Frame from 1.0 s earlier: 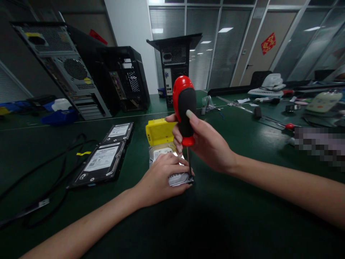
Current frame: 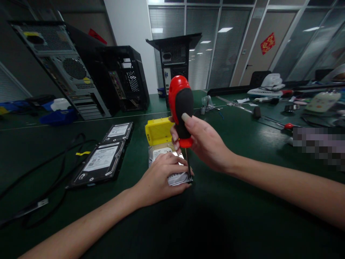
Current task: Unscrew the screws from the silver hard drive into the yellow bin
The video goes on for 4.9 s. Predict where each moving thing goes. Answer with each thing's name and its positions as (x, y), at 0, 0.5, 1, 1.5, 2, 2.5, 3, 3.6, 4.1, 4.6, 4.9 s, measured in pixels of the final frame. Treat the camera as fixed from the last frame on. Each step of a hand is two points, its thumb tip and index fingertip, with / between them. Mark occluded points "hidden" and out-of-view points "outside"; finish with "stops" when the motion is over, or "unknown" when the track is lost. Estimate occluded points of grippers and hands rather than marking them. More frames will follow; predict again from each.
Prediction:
red and black screwdriver: (183, 122) (192, 121) (185, 122) (194, 121) (196, 121) (198, 122) (194, 123) (190, 122) (197, 122) (191, 123) (189, 122)
right hand: (183, 115)/(177, 126) (183, 117)/(182, 122) (185, 118)/(178, 117) (197, 109)/(181, 120) (199, 103)/(186, 117) (196, 105)/(191, 122) (191, 113)/(189, 127) (185, 122)/(183, 124) (186, 121)/(188, 124) (187, 120)/(184, 126) (189, 118)/(183, 124)

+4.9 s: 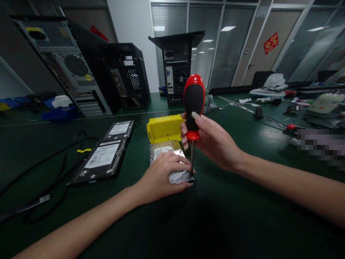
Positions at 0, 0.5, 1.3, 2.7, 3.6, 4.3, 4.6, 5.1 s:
red and black screwdriver: (193, 120) (193, 120) (195, 119) (198, 119) (189, 120) (194, 135) (204, 125) (204, 128)
right hand: (193, 115)/(187, 122) (192, 116)/(185, 121) (191, 119)/(183, 118) (190, 120)/(187, 123) (188, 122)/(177, 121) (193, 128)/(190, 122) (197, 119)/(200, 116) (194, 115)/(199, 116)

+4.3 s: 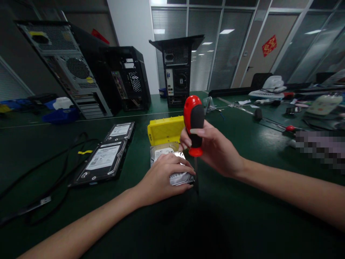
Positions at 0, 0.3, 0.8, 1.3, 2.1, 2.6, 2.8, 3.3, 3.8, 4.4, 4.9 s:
red and black screwdriver: (195, 137) (205, 128) (205, 131) (209, 125) stops
right hand: (194, 131)/(191, 125) (198, 122)/(200, 119) (195, 118)/(200, 119) (199, 108)/(203, 111) (200, 109)/(204, 109) (201, 110)/(204, 110) (200, 111)/(205, 112) (194, 121)/(199, 111) (193, 126)/(195, 107) (195, 125)/(195, 109) (195, 126)/(198, 110)

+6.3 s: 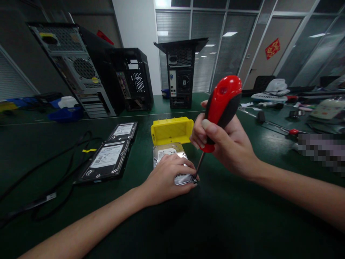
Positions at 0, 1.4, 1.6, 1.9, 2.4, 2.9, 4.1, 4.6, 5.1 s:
red and black screwdriver: (215, 127) (254, 134) (249, 150) (249, 154) (248, 160) (245, 161) stops
left hand: (195, 186)/(199, 180) (196, 188)/(201, 175) (171, 137)/(175, 132) (166, 132)/(169, 130) (169, 129)/(182, 138) (174, 142)/(172, 138) (165, 139)/(173, 134) (168, 139)/(174, 136) (172, 140)/(174, 142)
right hand: (201, 125)/(206, 114) (253, 111)/(246, 112) (247, 126)/(241, 130) (243, 129)/(233, 137) (233, 137)/(228, 142) (232, 138)/(227, 144) stops

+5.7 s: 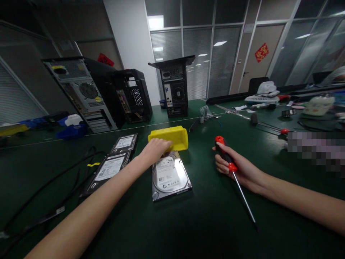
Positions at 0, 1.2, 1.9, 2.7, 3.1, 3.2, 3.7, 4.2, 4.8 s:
red and black screwdriver: (232, 167) (232, 167) (232, 167) (231, 164) (208, 129) (198, 127) (191, 125) (188, 129) (178, 126)
left hand: (167, 148)/(171, 145) (181, 161)/(184, 156) (182, 163)/(185, 162) (180, 164)/(185, 160) (179, 163)/(184, 160) (180, 163)/(184, 159) (179, 161)/(183, 157) (178, 161)/(182, 156) (177, 161)/(181, 156)
right hand: (217, 144)/(215, 151) (218, 144)/(215, 152) (218, 145)/(215, 153) (220, 140)/(213, 147) (202, 109)/(201, 119) (193, 108)/(195, 115) (187, 114)/(189, 113) (182, 120)/(185, 116) (170, 121)/(171, 114)

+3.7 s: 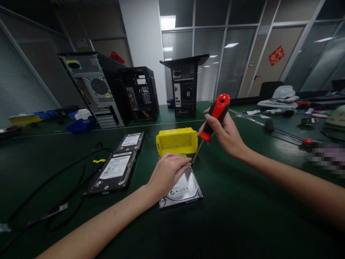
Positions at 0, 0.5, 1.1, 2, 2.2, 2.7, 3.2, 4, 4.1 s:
red and black screwdriver: (209, 129) (205, 132) (194, 128) (193, 128) (195, 128) (191, 128) stops
right hand: (206, 116)/(206, 115) (200, 122)/(201, 118) (187, 123)/(186, 115) (183, 127)/(188, 119) (182, 125)/(188, 119) (181, 126)/(181, 119) (183, 125)/(182, 117) (182, 128)/(180, 116) (182, 128)/(180, 117)

